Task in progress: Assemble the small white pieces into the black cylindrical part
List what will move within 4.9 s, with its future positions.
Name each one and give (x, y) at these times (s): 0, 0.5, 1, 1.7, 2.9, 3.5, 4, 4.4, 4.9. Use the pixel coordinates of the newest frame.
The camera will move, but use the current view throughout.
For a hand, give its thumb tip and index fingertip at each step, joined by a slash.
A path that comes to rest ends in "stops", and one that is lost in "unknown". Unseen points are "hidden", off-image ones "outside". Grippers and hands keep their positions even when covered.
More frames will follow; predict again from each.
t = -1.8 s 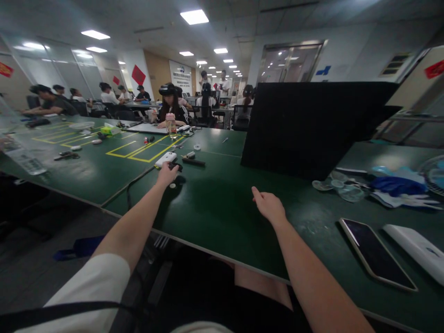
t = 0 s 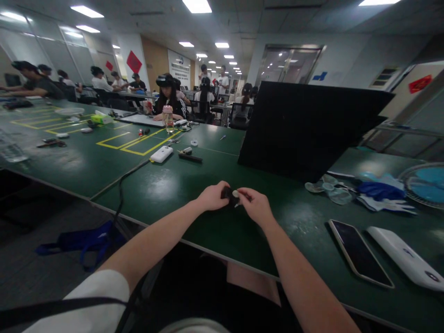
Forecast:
black padlock: (227, 193) (228, 192) (228, 194) (228, 195) (195, 176) (170, 166) (199, 173) (246, 196) (255, 199)
bunch of small silver-white keys: (236, 196) (245, 214) (245, 201) (237, 196) (204, 177) (182, 176) hidden hidden hidden
left hand: (228, 200)/(229, 188) (226, 197)/(227, 186) (228, 200)/(229, 188) (231, 202)/(230, 191) (199, 182)/(198, 173) (170, 171)/(170, 160) (200, 175)/(196, 168) (248, 201)/(245, 190) (260, 207)/(256, 195)
right hand: (239, 194)/(236, 192) (242, 204)/(241, 198) (245, 196)/(242, 192) (242, 193)/(241, 191) (247, 198)/(250, 200) (246, 198)/(250, 199) (246, 198)/(249, 199) (261, 185)/(258, 195) (259, 189)/(257, 197)

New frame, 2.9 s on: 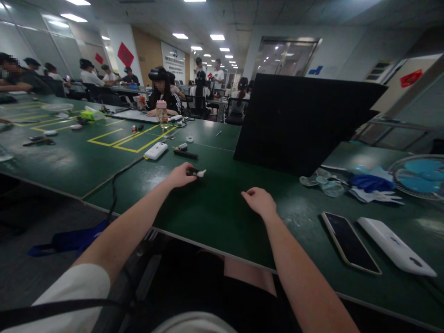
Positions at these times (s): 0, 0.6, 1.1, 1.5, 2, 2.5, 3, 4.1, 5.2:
black padlock: (191, 172) (165, 163) (195, 169) (242, 190) (251, 194) (251, 193) (219, 176) (231, 190) (226, 187)
bunch of small silver-white keys: (201, 173) (178, 172) hidden hidden hidden hidden (238, 194) hidden (236, 190)
left hand: (195, 178)/(194, 169) (165, 167)/(164, 157) (196, 171)/(192, 164) (244, 196)/(242, 185) (256, 201)/(252, 189) (254, 201)/(251, 188) (222, 177)/(217, 171) (233, 197)/(233, 184) (231, 194)/(230, 183)
right hand: (243, 193)/(246, 195) (243, 193)/(246, 194) (242, 193)/(246, 194) (257, 179)/(255, 189) (255, 183)/(253, 191) (256, 181)/(254, 191) (232, 197)/(236, 187) unknown

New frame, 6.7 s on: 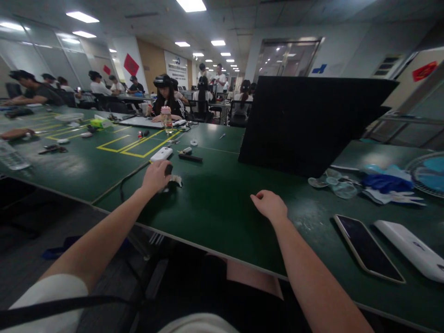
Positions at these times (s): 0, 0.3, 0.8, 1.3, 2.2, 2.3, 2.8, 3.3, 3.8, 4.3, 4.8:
black padlock: (169, 169) (186, 170) (239, 187) (237, 181) (229, 187) (230, 188) (231, 191) stops
bunch of small silver-white keys: (176, 179) (189, 184) (215, 193) (245, 204) (253, 200) (251, 196) (241, 195) (239, 197) (252, 195) (243, 194) (243, 190)
left hand: (170, 174)/(171, 165) (188, 170)/(181, 164) (241, 192)/(237, 182) (238, 182)/(232, 177) (230, 190)/(226, 182) (231, 191)/(227, 183) (235, 198)/(233, 187) (236, 201)/(235, 189) (236, 196)/(233, 186) stops
right hand: (252, 197)/(256, 199) (252, 197)/(256, 200) (266, 184)/(265, 195) (248, 190)/(249, 188) (252, 195)/(249, 192) (251, 193)/(249, 188) (242, 193)/(237, 192) (239, 195)/(237, 194) (249, 187)/(250, 186) (242, 194)/(242, 193) (240, 191)/(238, 191)

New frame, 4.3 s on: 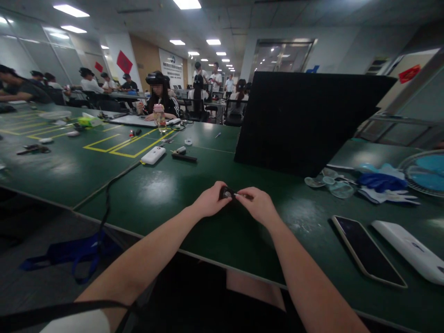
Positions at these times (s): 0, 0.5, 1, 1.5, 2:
right hand: (238, 196)/(238, 194) (235, 192)/(233, 192) (238, 186)/(238, 183) (239, 190)/(237, 184) (237, 192)/(234, 186)

